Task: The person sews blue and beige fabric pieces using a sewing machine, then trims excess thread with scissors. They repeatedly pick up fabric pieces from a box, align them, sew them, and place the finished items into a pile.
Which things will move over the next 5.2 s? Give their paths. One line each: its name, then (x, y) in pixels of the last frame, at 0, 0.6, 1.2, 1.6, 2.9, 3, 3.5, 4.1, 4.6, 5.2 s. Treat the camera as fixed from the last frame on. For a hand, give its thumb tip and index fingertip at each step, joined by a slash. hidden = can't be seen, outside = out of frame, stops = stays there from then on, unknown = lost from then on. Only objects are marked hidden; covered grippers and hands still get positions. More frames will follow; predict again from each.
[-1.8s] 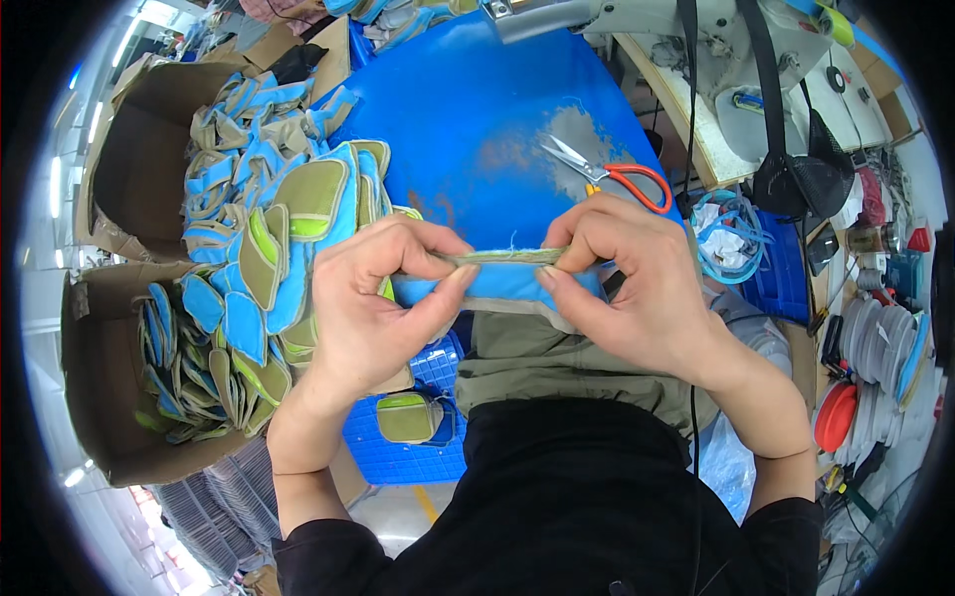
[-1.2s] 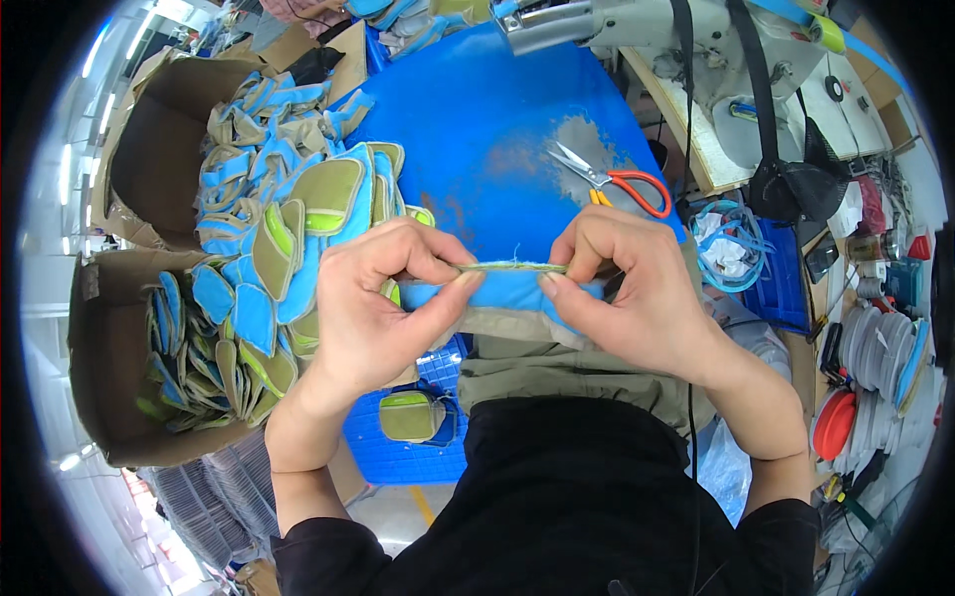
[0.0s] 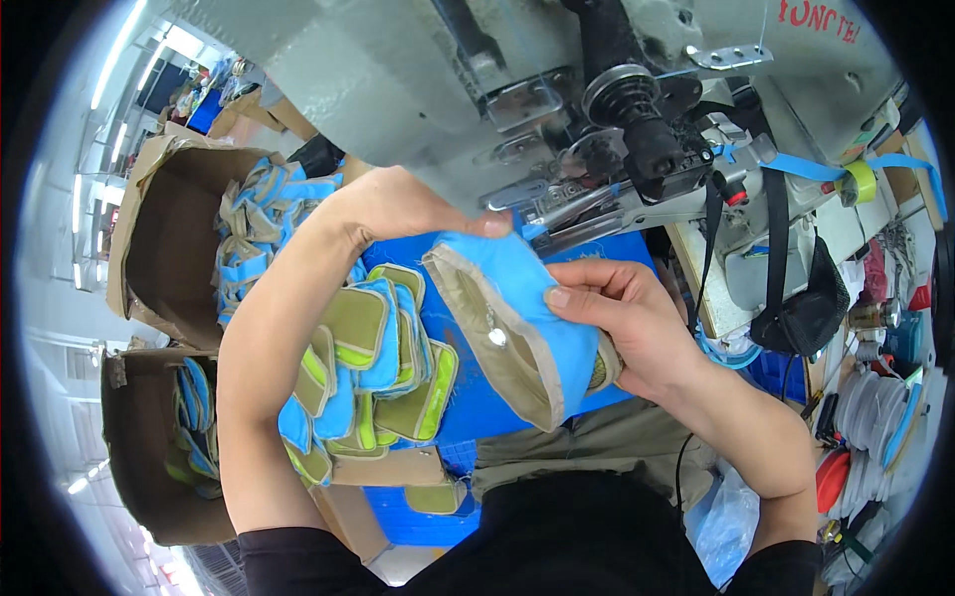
blue and beige fabric pouch with green mesh panel: (518, 325) (519, 311) (522, 294) (526, 294) (536, 310) (536, 308) (536, 338) (516, 326) (523, 327) (524, 316)
left hand: (507, 232)/(506, 193) (493, 207)/(492, 167) (479, 144)/(479, 116) (489, 226)/(466, 224) (540, 376)/(550, 341) (550, 393)/(556, 354) (542, 426)/(558, 358) (508, 422)/(525, 400) (527, 426)/(541, 395) (543, 415)/(553, 389)
right hand: (553, 300)/(532, 281) (551, 279)/(533, 264) (550, 250)/(533, 244) (558, 264)/(541, 252) (562, 384)/(560, 389) (573, 375)/(567, 390) (565, 255)/(559, 305) (562, 247)/(511, 256) (538, 281)/(517, 294) (554, 365)/(546, 365)

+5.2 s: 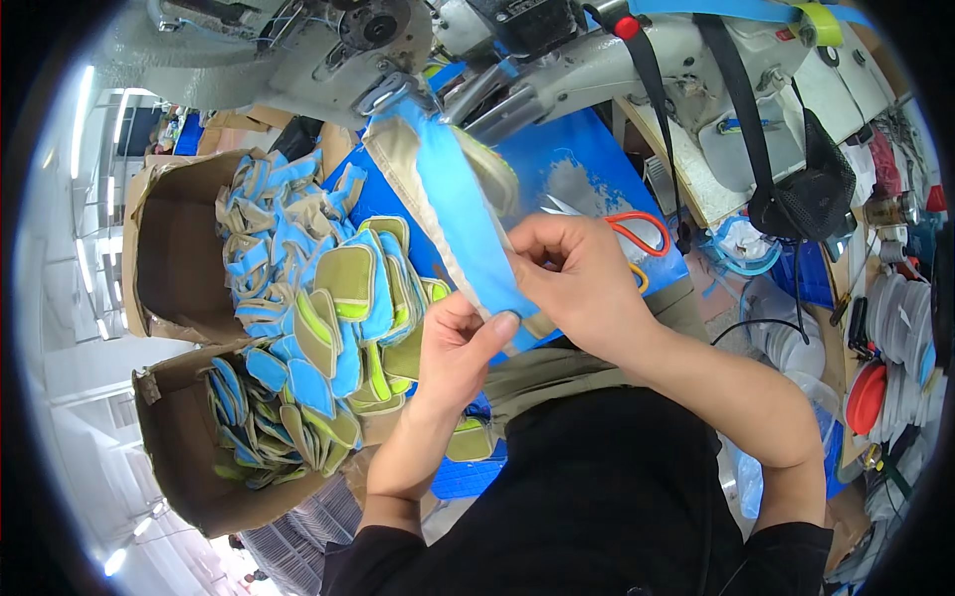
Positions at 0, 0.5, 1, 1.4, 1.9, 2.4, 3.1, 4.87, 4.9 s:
blue and beige fabric pouch with green mesh panel: (463, 221) (465, 223) (468, 223) (468, 223) (464, 206) (462, 210) (431, 211) (462, 187) (464, 189)
left hand: (506, 323)/(515, 293) (510, 320)/(517, 291) (512, 320)/(519, 292) (514, 321)/(522, 292) (432, 150)/(439, 144) (385, 164)/(346, 149) (445, 190)/(423, 192) (472, 203)/(471, 169) (471, 202)/(472, 168)
right hand: (498, 263)/(496, 267) (489, 209)/(485, 220) (476, 188)/(480, 199) (488, 189)/(481, 210) (482, 203)/(482, 214) (493, 238)/(493, 246) (468, 239)/(489, 227) (492, 197)/(490, 180) (494, 197)/(493, 181)

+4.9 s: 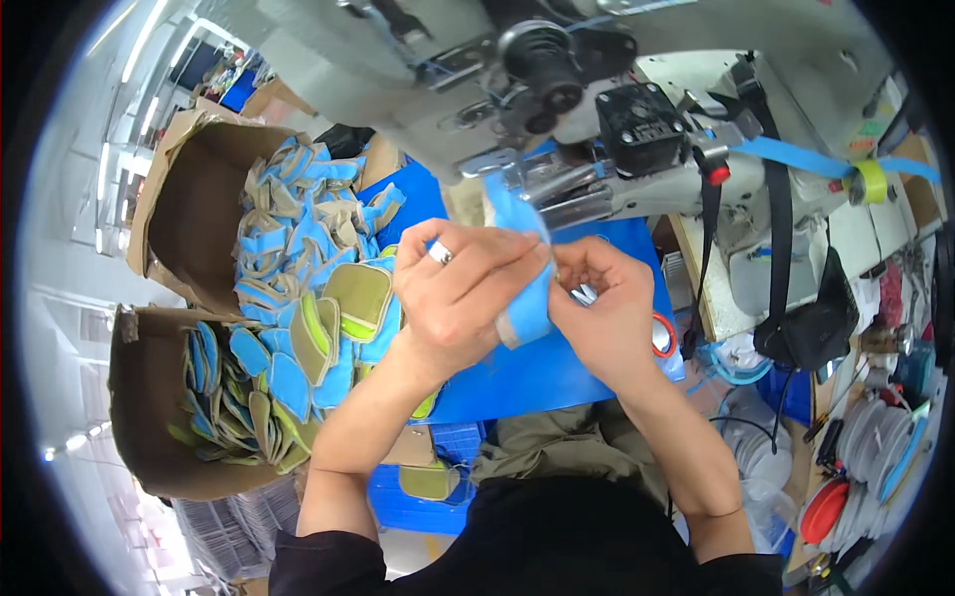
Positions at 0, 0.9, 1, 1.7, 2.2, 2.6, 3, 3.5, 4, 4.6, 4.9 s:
blue and beige fabric pouch with green mesh panel: (518, 265) (482, 292) (482, 294) (514, 257) (485, 254) (509, 252) (523, 267) (525, 274) (517, 280) (492, 291) (497, 291)
left hand: (523, 281)/(535, 252) (508, 232)/(512, 217) (504, 228)/(502, 212) (519, 266)/(533, 235) (501, 243)/(493, 214) (514, 266)/(525, 246) (509, 258)/(528, 231) (504, 254)/(522, 227) (508, 270)/(523, 240) (511, 262)/(516, 229) (518, 275)/(527, 231)
right hand: (541, 279)/(544, 263) (477, 340)/(483, 353) (502, 306)/(498, 328) (525, 264)/(538, 256) (513, 252)/(532, 235) (521, 256)/(534, 241) (532, 268)/(532, 233) (538, 266)/(534, 233) (540, 285)/(535, 255) (530, 288)/(523, 263) (529, 282)/(523, 261)

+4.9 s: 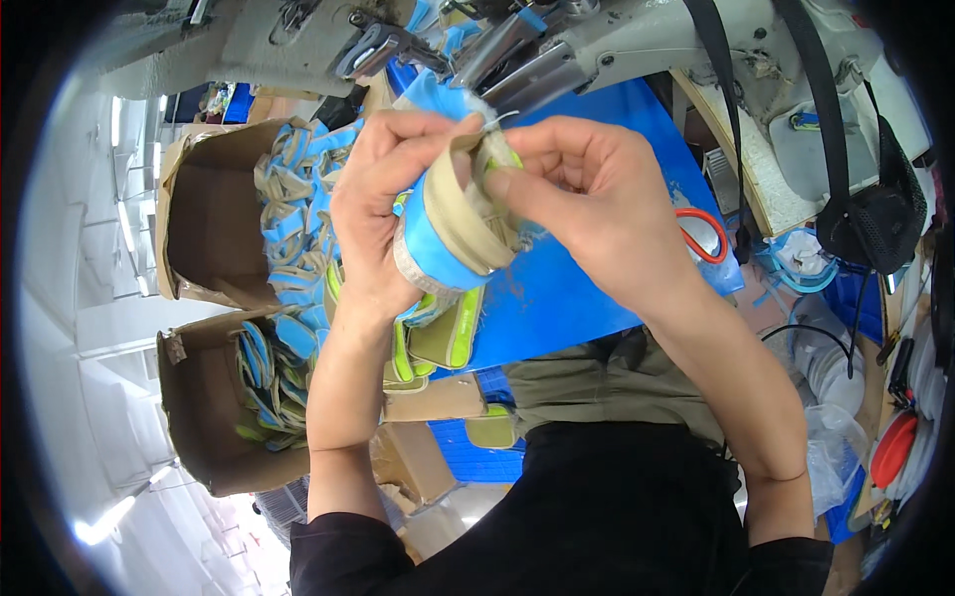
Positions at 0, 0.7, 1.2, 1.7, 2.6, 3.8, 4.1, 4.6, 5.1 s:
blue and beige fabric pouch with green mesh panel: (460, 201) (465, 203) (485, 181) (481, 176) (432, 186) (476, 177) (474, 169) stops
left hand: (480, 176)/(478, 121) (493, 195)/(479, 124) (477, 187)/(485, 135) (469, 164)/(469, 103) (450, 154)/(458, 109) (472, 178)/(471, 123) (458, 156)/(460, 106) (475, 173)/(466, 135) (457, 155)/(458, 120)
right hand: (496, 181)/(489, 160) (503, 178)/(497, 162) (531, 189)/(516, 167) (522, 171)/(505, 145) (485, 148)/(476, 139) (509, 168)/(491, 148) (499, 147)/(490, 129) (498, 158)/(500, 141) (496, 132)/(495, 112)

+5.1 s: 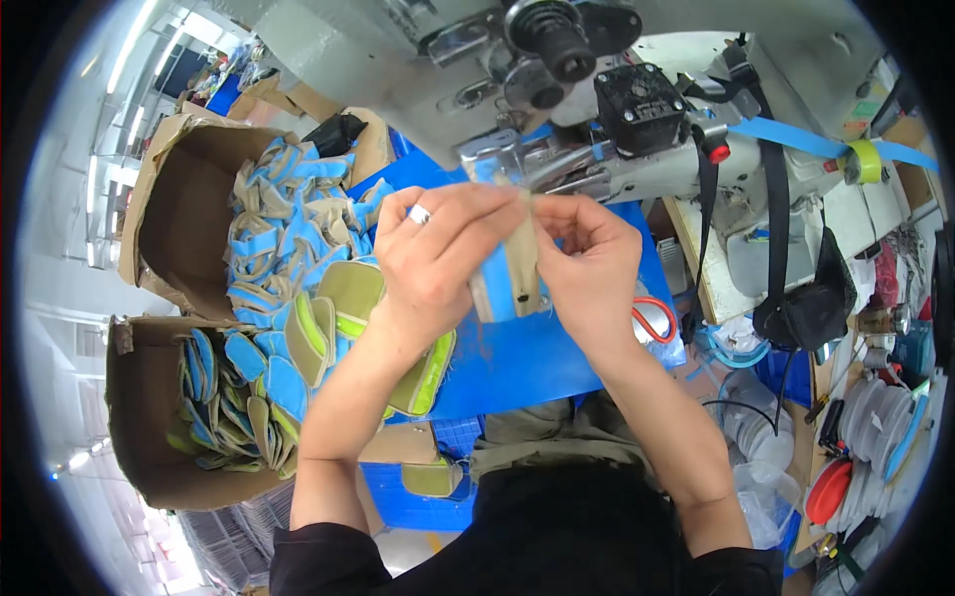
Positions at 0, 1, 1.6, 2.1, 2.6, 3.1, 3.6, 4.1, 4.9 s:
blue and beige fabric pouch with green mesh panel: (510, 250) (518, 268) (507, 251) (517, 263) (519, 257) (539, 234) (535, 228) (551, 228) (507, 266)
left hand: (499, 238)/(510, 211) (507, 248)/(515, 227) (509, 217)/(510, 203) (524, 206)/(517, 192) (541, 204)/(525, 186) (463, 177)/(443, 150) (480, 141)/(504, 153) (451, 189)/(422, 182) (517, 279)/(517, 241)
right hand: (526, 223)/(528, 205) (523, 238)/(527, 226) (529, 249)/(524, 224) (545, 255)/(530, 234) (554, 275)/(543, 253) (651, 272)/(641, 251) (629, 288)/(647, 253) (628, 291)/(629, 265) (525, 339)/(537, 339)

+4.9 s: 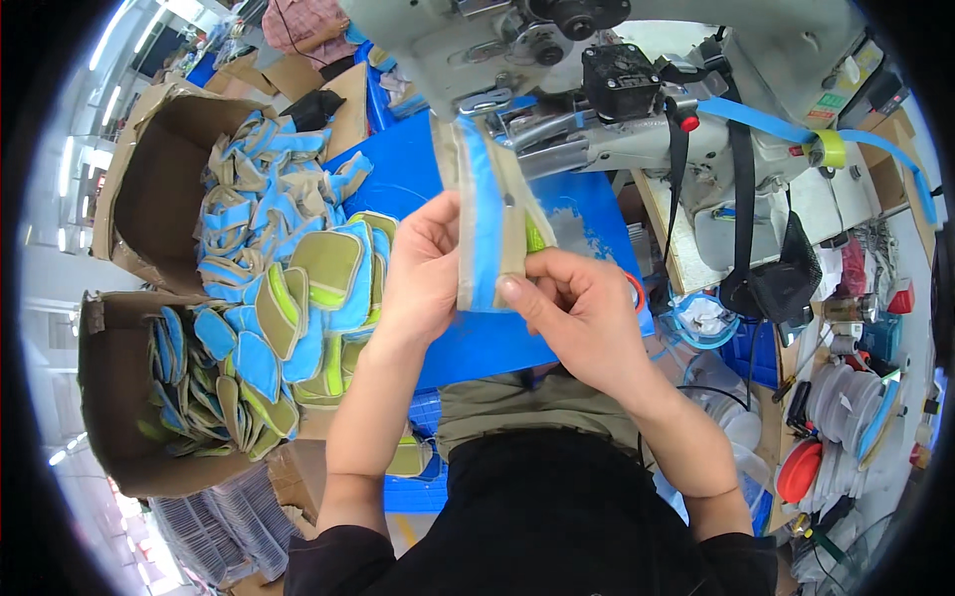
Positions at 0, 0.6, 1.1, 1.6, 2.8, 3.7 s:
blue and beige fabric pouch with green mesh panel: (489, 221) (488, 219) (492, 222) (496, 213) (492, 196) (481, 185)
left hand: (498, 233)/(499, 199) (459, 157)/(457, 143) (479, 192)/(493, 187) (516, 192)/(515, 194) (520, 188)/(513, 178) (505, 184)/(506, 173)
right hand: (506, 290)/(516, 293) (517, 288)/(541, 315) (531, 234)/(533, 203) (536, 262)/(529, 242) (528, 228)/(522, 208) (516, 208)/(518, 191)

